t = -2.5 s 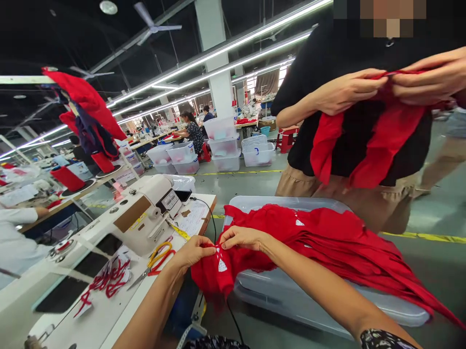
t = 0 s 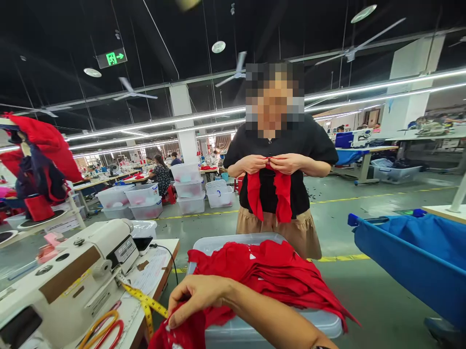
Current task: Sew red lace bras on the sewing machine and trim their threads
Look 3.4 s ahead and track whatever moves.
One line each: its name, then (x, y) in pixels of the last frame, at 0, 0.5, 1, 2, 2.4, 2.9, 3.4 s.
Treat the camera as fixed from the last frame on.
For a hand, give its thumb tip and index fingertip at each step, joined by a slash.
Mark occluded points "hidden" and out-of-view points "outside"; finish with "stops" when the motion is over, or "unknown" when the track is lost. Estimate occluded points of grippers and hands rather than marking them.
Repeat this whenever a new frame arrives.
red bra piece with white lace insert: (179, 334) (175, 343) outside outside outside outside outside
right hand: (172, 333)/(170, 324) (169, 346)/(165, 336) outside outside outside outside unknown

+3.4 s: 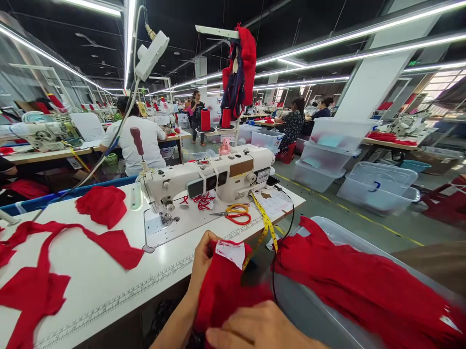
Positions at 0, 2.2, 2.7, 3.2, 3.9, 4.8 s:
red bra piece with white lace insert: (224, 289) hidden hidden (226, 344) (70, 305) (123, 226)

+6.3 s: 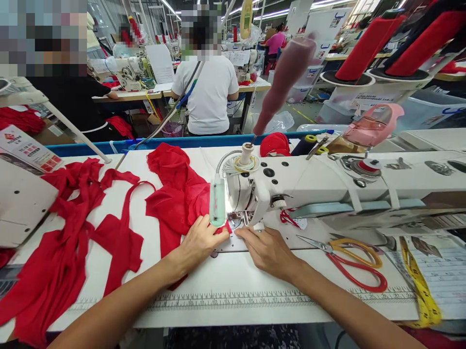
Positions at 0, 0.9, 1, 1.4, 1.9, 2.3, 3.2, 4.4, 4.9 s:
left hand: (216, 231)/(223, 232) (220, 228)/(228, 228) (220, 228)/(228, 227) (221, 229)/(228, 231) (220, 228)/(227, 227) (219, 227)/(229, 224) (215, 217)/(214, 221) unknown
right hand: (250, 237)/(237, 233) (248, 236)/(232, 224) (248, 236)/(232, 224) (248, 237)/(232, 224) (248, 236)/(234, 226) (249, 232)/(251, 242) (249, 229)/(250, 240) unknown

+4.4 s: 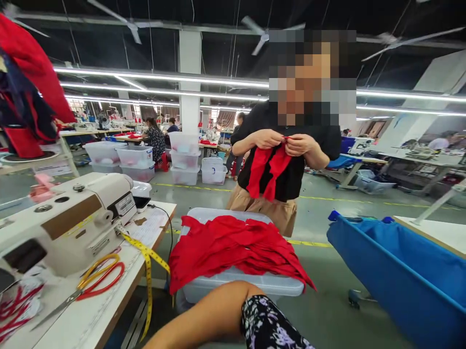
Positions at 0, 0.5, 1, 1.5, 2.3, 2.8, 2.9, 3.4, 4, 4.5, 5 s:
red bra piece with white lace insert: hidden hidden hidden hidden outside (148, 334) stops

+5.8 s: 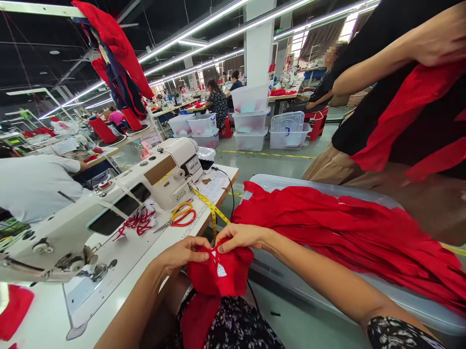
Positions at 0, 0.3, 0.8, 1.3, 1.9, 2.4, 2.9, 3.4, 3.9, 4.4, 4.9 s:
red bra piece with white lace insert: (218, 272) (217, 270) (218, 266) (218, 265) (233, 275) (212, 319) (210, 317) (207, 314) stops
small red crossed strap on white backing: hidden hidden hidden hidden hidden hidden (152, 218) (162, 215) (186, 206) hidden hidden
left hand: (215, 258)/(211, 257) (220, 251)/(218, 248) (226, 245)/(223, 242) (226, 247)/(224, 244) (217, 270)/(215, 267) outside unknown
right hand: (218, 254)/(218, 254) (227, 247)/(224, 246) (234, 242)/(229, 241) (234, 244)/(228, 243) (220, 264)/(223, 266) (155, 226)/(153, 225) (154, 221)/(155, 215) (161, 211)/(159, 211) (193, 196)/(193, 197) (202, 199)/(200, 199) (221, 189)/(217, 193)

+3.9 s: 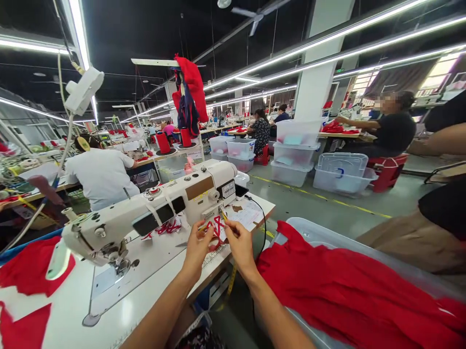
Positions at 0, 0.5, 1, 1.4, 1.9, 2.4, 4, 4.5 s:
small red crossed strap on white backing: hidden hidden (251, 233) (268, 233) (269, 231) (269, 232) hidden hidden
right hand: (225, 223)/(223, 222) (233, 229)/(230, 228) (259, 227)/(253, 228) (270, 223)/(264, 229) (270, 221)/(266, 227) (269, 222)/(266, 228) (219, 240)/(213, 240) (206, 241)/(207, 240)

